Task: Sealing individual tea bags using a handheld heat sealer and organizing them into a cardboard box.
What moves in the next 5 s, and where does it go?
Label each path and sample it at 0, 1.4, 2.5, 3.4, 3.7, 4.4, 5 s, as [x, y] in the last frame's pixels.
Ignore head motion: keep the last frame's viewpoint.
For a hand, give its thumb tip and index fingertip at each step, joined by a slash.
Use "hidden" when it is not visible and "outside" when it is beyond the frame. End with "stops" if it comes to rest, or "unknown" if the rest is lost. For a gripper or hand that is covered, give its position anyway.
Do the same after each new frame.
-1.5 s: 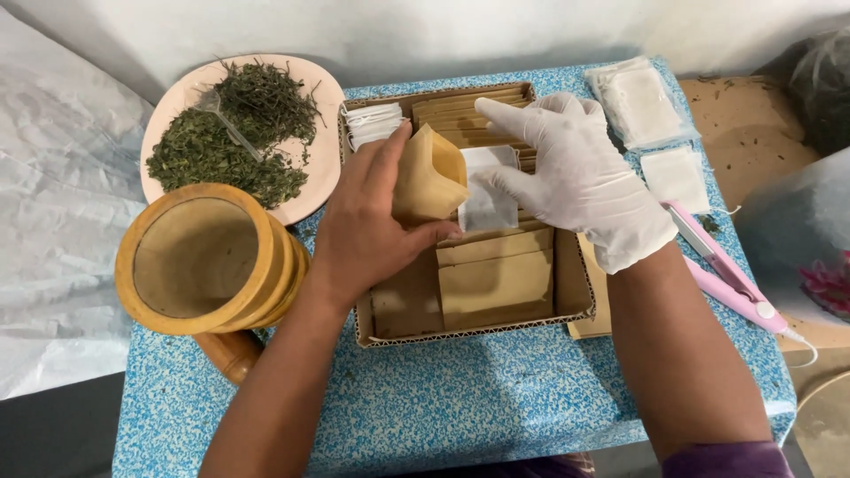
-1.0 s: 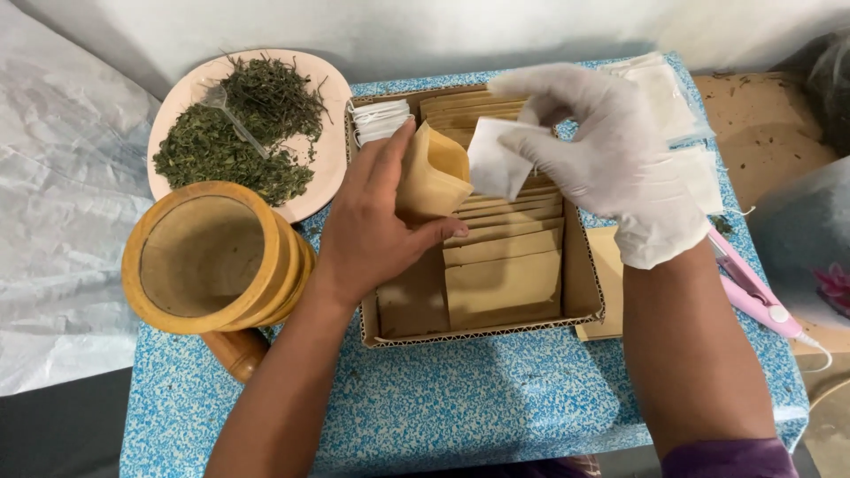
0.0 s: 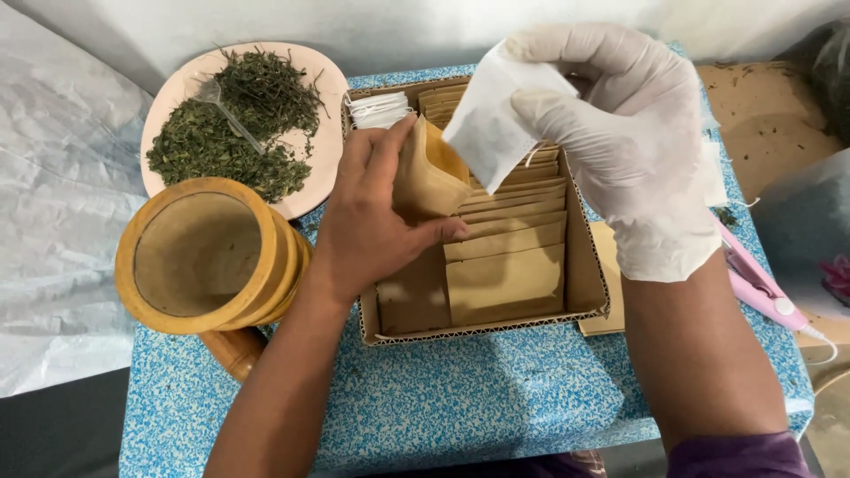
white tea bag: [498, 116] [473, 119] [458, 132] [453, 136] [452, 141] [457, 149] [480, 126]
right hand: [518, 104]/[529, 48] [477, 124]/[477, 75] [458, 138]/[445, 114] [453, 147]/[439, 116] [454, 146]/[434, 121] [452, 190]/[446, 94] [478, 153]/[477, 56]

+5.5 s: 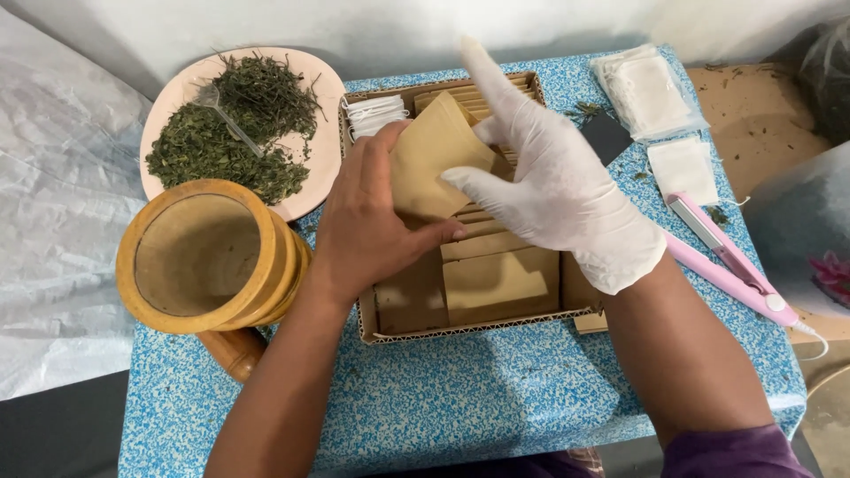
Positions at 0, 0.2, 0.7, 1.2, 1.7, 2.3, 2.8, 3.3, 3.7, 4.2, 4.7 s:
right hand: [455, 174]/[470, 38] [462, 163]/[482, 36] [459, 172]/[457, 52] [478, 159]/[492, 52] [493, 135]/[497, 53] [472, 144]/[486, 41] [481, 134]/[486, 29] [458, 162]/[462, 45] [459, 184]/[445, 68] [477, 151]/[472, 50] [478, 149]/[466, 67]

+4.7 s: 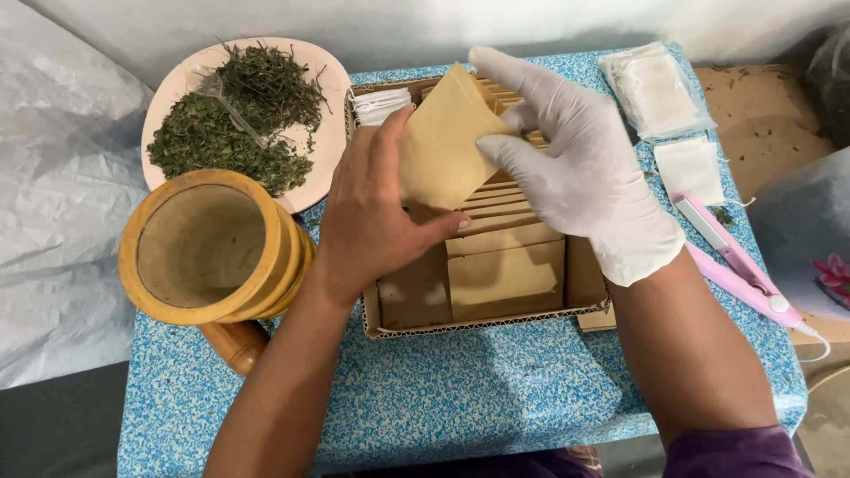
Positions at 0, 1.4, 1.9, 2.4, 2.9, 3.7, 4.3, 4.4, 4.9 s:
brown paper pouch: [449, 141] [506, 169] [548, 171] [548, 171] [548, 171] [548, 171] [527, 172] [520, 168] [460, 186]
pink handheld heat sealer: [738, 266] [738, 266] [738, 266] [738, 266] [734, 249] [776, 258] [658, 176] [648, 166] [580, 141]
left hand: [475, 216]/[409, 111] [499, 237]/[470, 122] [586, 244]/[558, 118] [676, 277]/[688, 176] [693, 308]/[702, 208] [673, 255]/[690, 215] [509, 228]/[515, 126] [506, 225]/[509, 123] [486, 233]/[446, 122]
right hand: [488, 142]/[479, 59] [554, 187]/[569, 125] [584, 197]/[587, 145] [716, 234]/[753, 187] [693, 259]/[728, 208] [696, 280]/[726, 220] [608, 205]/[601, 169] [589, 198]/[592, 176] [551, 174]/[548, 126]

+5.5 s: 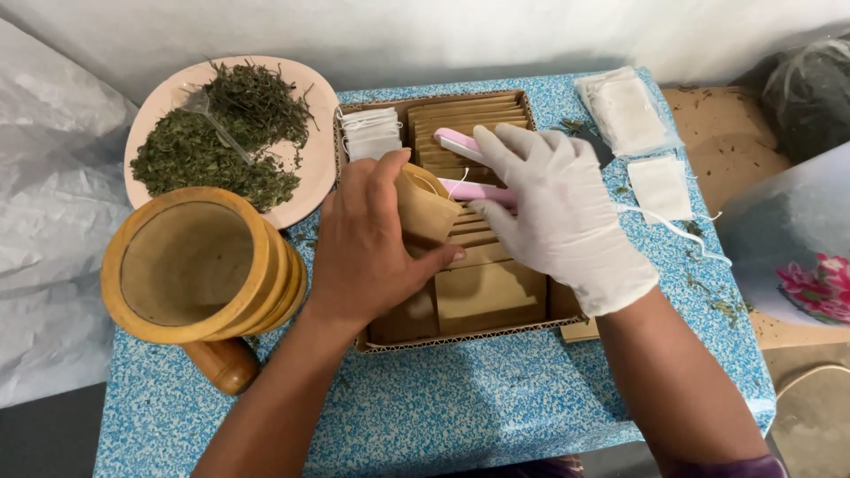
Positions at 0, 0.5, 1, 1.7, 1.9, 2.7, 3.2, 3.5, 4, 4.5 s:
pink handheld heat sealer: [491, 173] [517, 179] [517, 179] [517, 179] [517, 179] [517, 179] [517, 179] [500, 175] [509, 149] [465, 193]
left hand: [466, 248]/[404, 156] [460, 251]/[407, 159] [460, 248]/[408, 164] [465, 245]/[406, 160] [452, 242]/[403, 162] [455, 242]/[406, 161] [462, 250]/[386, 152] [466, 244]/[382, 147] [471, 240]/[382, 147] [464, 229]/[377, 147]
right hand: [479, 203]/[478, 133] [460, 206]/[437, 157] [443, 200]/[420, 148] [455, 213]/[414, 124] [436, 222]/[396, 137] [444, 213]/[401, 136] [502, 164]/[487, 104] [488, 192]/[499, 163] [501, 156]/[489, 105] [456, 210]/[469, 178]

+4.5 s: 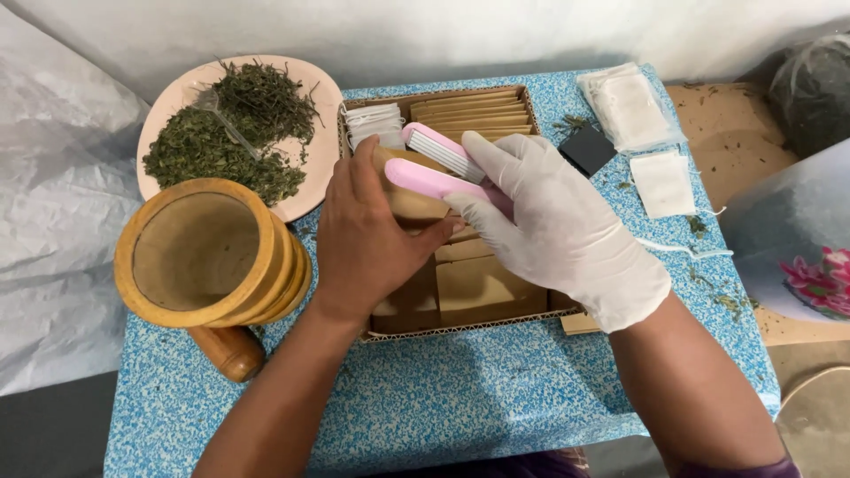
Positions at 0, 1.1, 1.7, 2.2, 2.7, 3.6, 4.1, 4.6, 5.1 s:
brown paper pouch: [412, 197] [419, 192] [425, 188] [433, 201] [431, 190] stops
pink handheld heat sealer: [454, 174] [453, 152] [457, 161] [462, 170] [455, 164] [446, 155] [443, 163] [468, 156] [455, 166]
left hand: [462, 220]/[377, 140] [420, 179]/[412, 179] [446, 184]/[428, 166] [441, 175]/[434, 178] [443, 178]/[435, 185] [443, 177]/[426, 190] [441, 183]/[420, 197] [442, 189]/[418, 196] [450, 181]/[429, 190]
right hand: [453, 200]/[466, 168] [467, 167]/[458, 144] [482, 158]/[472, 166] [493, 149]/[484, 185] [485, 134]/[493, 174] [478, 145]/[481, 178] [475, 144]/[478, 178] [471, 148]/[482, 174] [465, 147]/[480, 176]

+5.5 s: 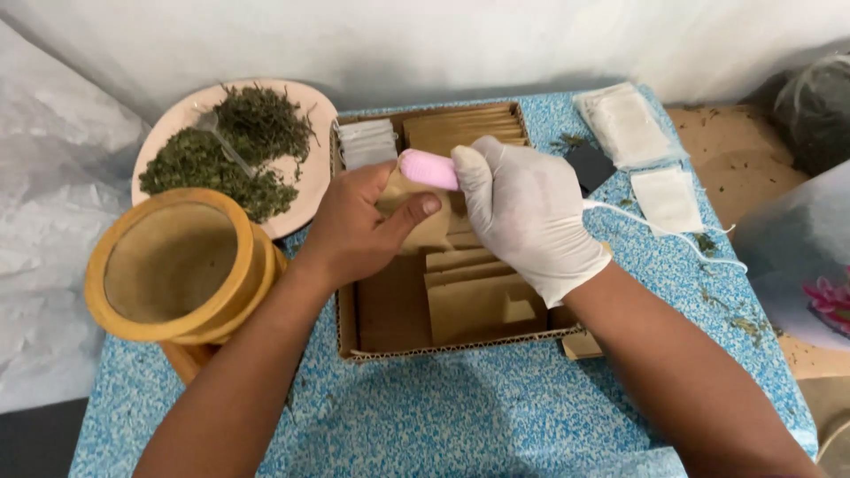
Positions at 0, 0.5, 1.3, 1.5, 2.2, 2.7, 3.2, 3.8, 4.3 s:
brown paper pouch: [417, 206] [424, 210] [427, 208] [427, 205] [429, 218] [426, 217] [428, 207] [434, 217] [434, 226]
pink handheld heat sealer: [438, 171] [435, 176] [436, 172] [435, 171] [443, 188] [445, 187] [450, 176] [442, 184] [435, 194]
left hand: [444, 192]/[423, 211] [437, 199]/[414, 223] [440, 203]/[411, 224] [431, 197]/[410, 219] [445, 207]/[407, 217] [456, 227]/[427, 202] [445, 217]/[410, 193] [436, 213]/[404, 216] [439, 209]/[405, 225]
right hand: [459, 153]/[477, 180] [457, 158]/[473, 185] [462, 155]/[468, 178] [462, 154]/[469, 179] [467, 156]/[481, 190] [468, 155]/[484, 192] [480, 139]/[487, 199] [467, 151]/[485, 193] [455, 161]/[478, 200]

